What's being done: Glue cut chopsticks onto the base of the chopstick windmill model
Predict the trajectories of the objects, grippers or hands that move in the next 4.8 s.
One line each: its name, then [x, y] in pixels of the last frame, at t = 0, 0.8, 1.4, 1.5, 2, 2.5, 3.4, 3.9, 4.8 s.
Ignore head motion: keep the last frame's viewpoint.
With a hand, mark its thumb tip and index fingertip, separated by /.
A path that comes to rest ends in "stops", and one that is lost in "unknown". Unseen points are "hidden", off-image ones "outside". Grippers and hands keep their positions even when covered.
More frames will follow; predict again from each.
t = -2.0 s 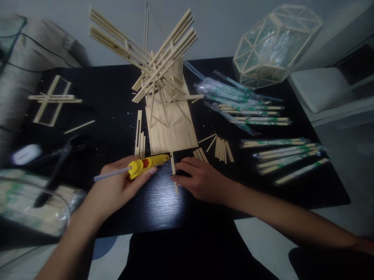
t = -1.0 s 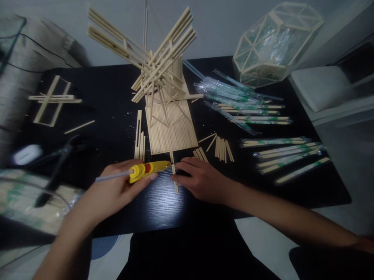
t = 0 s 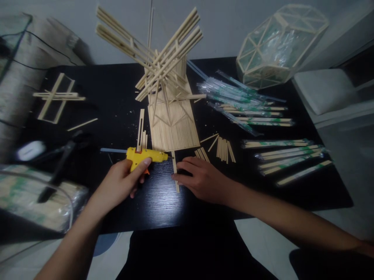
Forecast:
yellow hot glue gun: [144, 156] [144, 156] [146, 155] [146, 155] [99, 135] [118, 137] [119, 140] stops
left hand: [151, 160]/[143, 178] [152, 160]/[139, 178] [154, 159]/[143, 178] [154, 159]/[142, 178] [110, 145]/[104, 147] [112, 150]/[111, 135] [178, 193]/[174, 169] [178, 192]/[173, 164] [179, 192]/[175, 169]

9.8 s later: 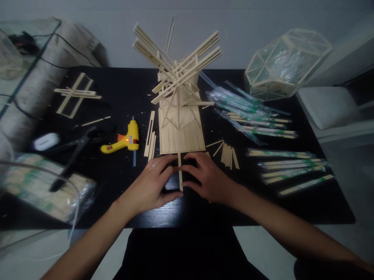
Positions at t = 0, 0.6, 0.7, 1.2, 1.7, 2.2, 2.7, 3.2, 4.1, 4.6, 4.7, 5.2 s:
left hand: [181, 193]/[178, 172] [182, 193]/[179, 169] [181, 193]/[179, 169] [181, 193]/[179, 168] [181, 192]/[179, 170] [177, 186]/[181, 164] [180, 190]/[183, 161] [181, 191]/[183, 162] [179, 192]/[176, 182] [164, 191]/[160, 188] [166, 191]/[161, 187] [175, 181]/[168, 183]
right hand: [183, 182]/[178, 169] [189, 167]/[184, 162] [190, 163]/[185, 158] [179, 158]/[179, 159] [195, 148]/[192, 153] [185, 170]/[183, 166] [183, 174]/[181, 167] [183, 173]/[181, 167] [186, 163]/[188, 167] [186, 164]/[188, 167] [186, 163]/[188, 167] [188, 161]/[183, 156]

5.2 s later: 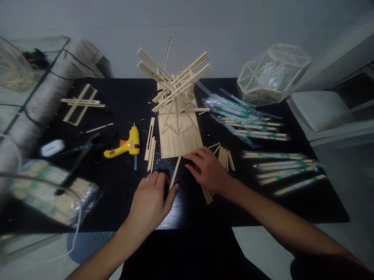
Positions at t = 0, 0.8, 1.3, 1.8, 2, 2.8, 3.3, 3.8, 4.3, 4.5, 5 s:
pair of cut chopstick pieces: [175, 174] [175, 173] [173, 173] [171, 175] [170, 175] [168, 170] [169, 170] [163, 160] [177, 169] [182, 168] [191, 164]
left hand: [175, 183]/[168, 185] [173, 185]/[168, 188] [168, 187]/[165, 190] [164, 187]/[162, 190] [163, 189]/[162, 190] [146, 183]/[150, 180] [147, 176]/[147, 173] [143, 160]/[139, 158] [172, 165]/[171, 160] [175, 164]/[175, 156] [108, 152]/[93, 146]
right hand: [187, 164]/[182, 159] [185, 164]/[182, 160] [186, 163]/[181, 160] [186, 163]/[181, 160] [186, 163]/[182, 160] [191, 162]/[185, 161] [187, 169]/[188, 172] [199, 156]/[199, 160] [182, 174]/[180, 170] [181, 174]/[182, 176] [184, 164]/[184, 165]

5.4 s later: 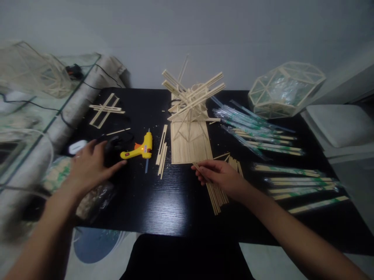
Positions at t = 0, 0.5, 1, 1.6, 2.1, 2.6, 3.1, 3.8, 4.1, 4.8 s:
pair of cut chopstick pieces: [202, 173] [202, 174] [199, 171] [196, 172] [197, 172] [196, 173] [195, 172] [198, 175] [204, 185] [201, 182]
black cutting pliers: [111, 148] [101, 148] [90, 148] [183, 155] [186, 155] [189, 159] [187, 158] [185, 158] [183, 156] [182, 151]
right hand: [196, 169]/[192, 169] [196, 170]/[193, 171] [196, 172]/[194, 171] [194, 175]/[193, 176] [193, 175]/[194, 175] [192, 176]/[193, 175] [192, 174]/[191, 178] [193, 174]/[192, 179] [197, 178]/[196, 184] [192, 176]/[190, 179]

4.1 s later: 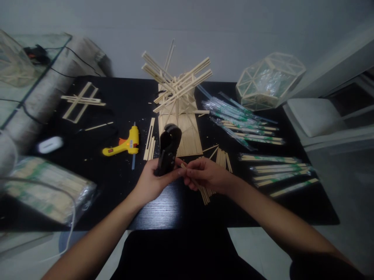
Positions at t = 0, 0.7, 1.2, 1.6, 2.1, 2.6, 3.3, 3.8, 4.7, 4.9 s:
pair of cut chopstick pieces: [193, 178] [190, 175] [184, 165] [185, 165] [190, 158] [192, 156] [192, 155] [192, 156] [191, 161] [192, 162]
black cutting pliers: [168, 149] [168, 143] [169, 144] [169, 144] [167, 157] [175, 163] [176, 163] [176, 162] [178, 165] [179, 165]
left hand: [185, 170]/[184, 166] [185, 164]/[182, 164] [185, 163]/[182, 163] [184, 164]/[182, 163] [163, 166]/[166, 152] [166, 172]/[172, 160] [166, 174]/[171, 167] [165, 175]/[168, 173] [163, 176]/[168, 172] [164, 177]/[171, 170]
right hand: [185, 172]/[184, 178] [181, 169]/[179, 173] [180, 167]/[182, 175] [181, 167]/[185, 178] [189, 161]/[186, 168] [192, 162]/[194, 172] stops

